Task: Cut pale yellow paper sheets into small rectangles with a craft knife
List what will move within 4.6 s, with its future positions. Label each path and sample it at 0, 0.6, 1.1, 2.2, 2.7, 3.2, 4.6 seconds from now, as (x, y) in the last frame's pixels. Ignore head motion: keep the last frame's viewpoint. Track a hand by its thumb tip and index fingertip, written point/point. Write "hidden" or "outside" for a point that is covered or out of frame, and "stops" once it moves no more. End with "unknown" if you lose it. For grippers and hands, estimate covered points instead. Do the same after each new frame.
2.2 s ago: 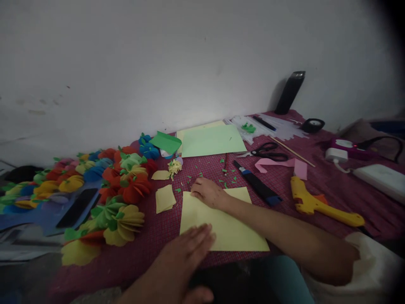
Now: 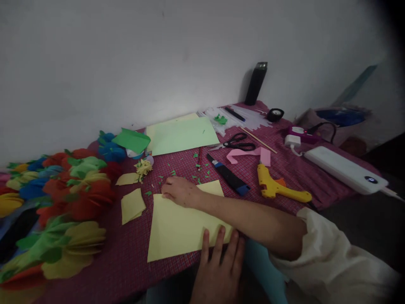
left hand: (239, 272)/(245, 242) (200, 245)/(199, 220) (184, 243)/(185, 218) (192, 207)/(192, 189) (186, 213)/(176, 193) (192, 236)/(197, 212) (185, 214)/(182, 194)
right hand: (163, 196)/(166, 194) (180, 204)/(170, 190) outside/(187, 233) (198, 211)/(200, 188) (198, 218)/(204, 187) (178, 261)/(182, 210) (194, 221)/(198, 192)

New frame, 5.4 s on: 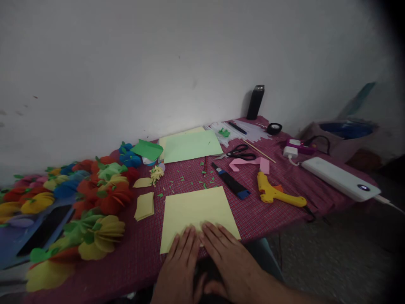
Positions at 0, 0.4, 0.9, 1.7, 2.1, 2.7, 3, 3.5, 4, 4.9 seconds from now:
pale yellow paper sheet: (198, 216) (197, 218) (198, 218) (189, 192) (194, 209) (196, 206) (195, 207) (196, 208) (209, 273) (182, 215)
left hand: (203, 276)/(201, 240) (168, 280)/(163, 252) (199, 255)/(204, 234) (177, 214)/(182, 207) (180, 206)/(185, 205) (180, 207)/(184, 199) (181, 208)/(184, 199) (182, 207)/(186, 199) (183, 273)/(187, 273) (181, 177)/(181, 176)
right hand: (208, 295)/(200, 239) (241, 273)/(228, 237) (245, 244)/(232, 235) (238, 202)/(235, 182) (226, 211)/(217, 222) (219, 210)/(223, 222) (217, 211)/(226, 220) (217, 211)/(225, 221) (235, 221)/(226, 190) (210, 217)/(205, 211)

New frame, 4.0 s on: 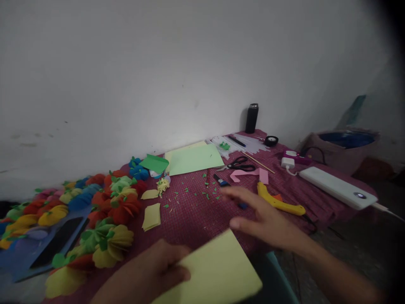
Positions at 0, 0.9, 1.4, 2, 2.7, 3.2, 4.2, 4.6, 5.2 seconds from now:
pale yellow paper sheet: (212, 274) (186, 224) (192, 215) stops
blue and black craft knife: (228, 187) (228, 187) (233, 189) (233, 192) (233, 192) (233, 192) (254, 253) (242, 254) (248, 248)
left hand: (188, 270)/(192, 273) (186, 186)/(185, 186) (206, 234)/(208, 212) (205, 242)/(208, 219) (205, 247)/(205, 218) (208, 241)/(208, 220) (199, 237)/(211, 216) (204, 239)/(212, 215) (221, 241)/(220, 214)
right hand: (232, 222)/(224, 195) (213, 224)/(208, 219) (238, 196)/(237, 187) (226, 233)/(220, 221) (220, 230)/(219, 228) (220, 229)/(217, 227) (272, 269)/(249, 242) (258, 268)/(235, 245) (262, 263)/(240, 240)

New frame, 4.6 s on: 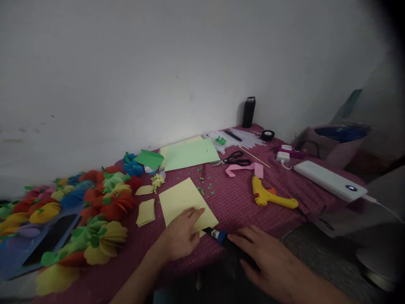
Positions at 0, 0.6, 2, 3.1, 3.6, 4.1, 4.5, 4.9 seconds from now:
blue and black craft knife: (235, 247) (241, 241) (235, 227) (230, 221) (226, 219) (228, 217) stops
left hand: (198, 233)/(207, 210) (215, 235)/(215, 209) (211, 228)/(209, 199) unknown
right hand: (250, 260)/(229, 239) (255, 256)/(234, 234) (252, 239)/(232, 222) (241, 230)/(226, 215) (237, 227)/(222, 213) (239, 225)/(225, 211) stops

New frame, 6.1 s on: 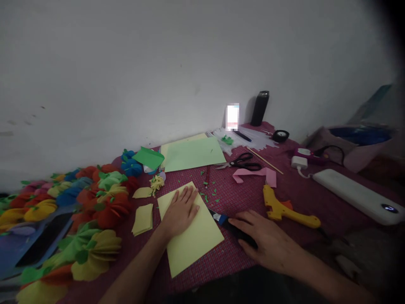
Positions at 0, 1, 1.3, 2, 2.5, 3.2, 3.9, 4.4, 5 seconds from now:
blue and black craft knife: (234, 230) (222, 219) (225, 217) (220, 212) (219, 211) (219, 208) (214, 202) (214, 202) (210, 200)
right hand: (246, 240)/(230, 222) (229, 226)/(216, 211) (234, 224)/(220, 210) (226, 218)/(215, 204) (227, 218)/(216, 205) (225, 215)/(214, 202) (217, 208)/(208, 196) (217, 208)/(209, 196) (214, 206)/(206, 195)

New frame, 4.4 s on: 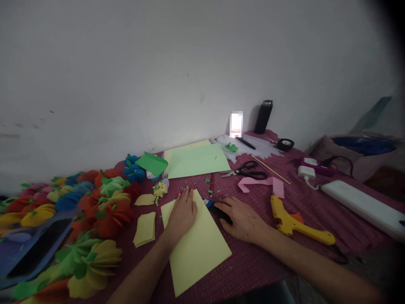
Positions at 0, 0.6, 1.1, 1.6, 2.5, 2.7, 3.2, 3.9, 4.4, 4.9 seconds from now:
pale yellow paper sheet: (193, 236) (193, 237) (193, 237) (193, 236) (193, 235) (194, 236) (194, 235) (199, 203) (194, 201) (189, 198)
blue and black craft knife: (219, 211) (215, 209) (214, 207) (214, 204) (240, 196) (239, 190) stops
right hand: (224, 219)/(215, 206) (220, 216)/(212, 204) (218, 214)/(211, 202) (219, 211)/(211, 200) (242, 204)/(240, 194) (230, 205)/(227, 195) (203, 196)/(203, 193) (211, 184)/(212, 191) (207, 185)/(215, 192) (206, 188)/(210, 197)

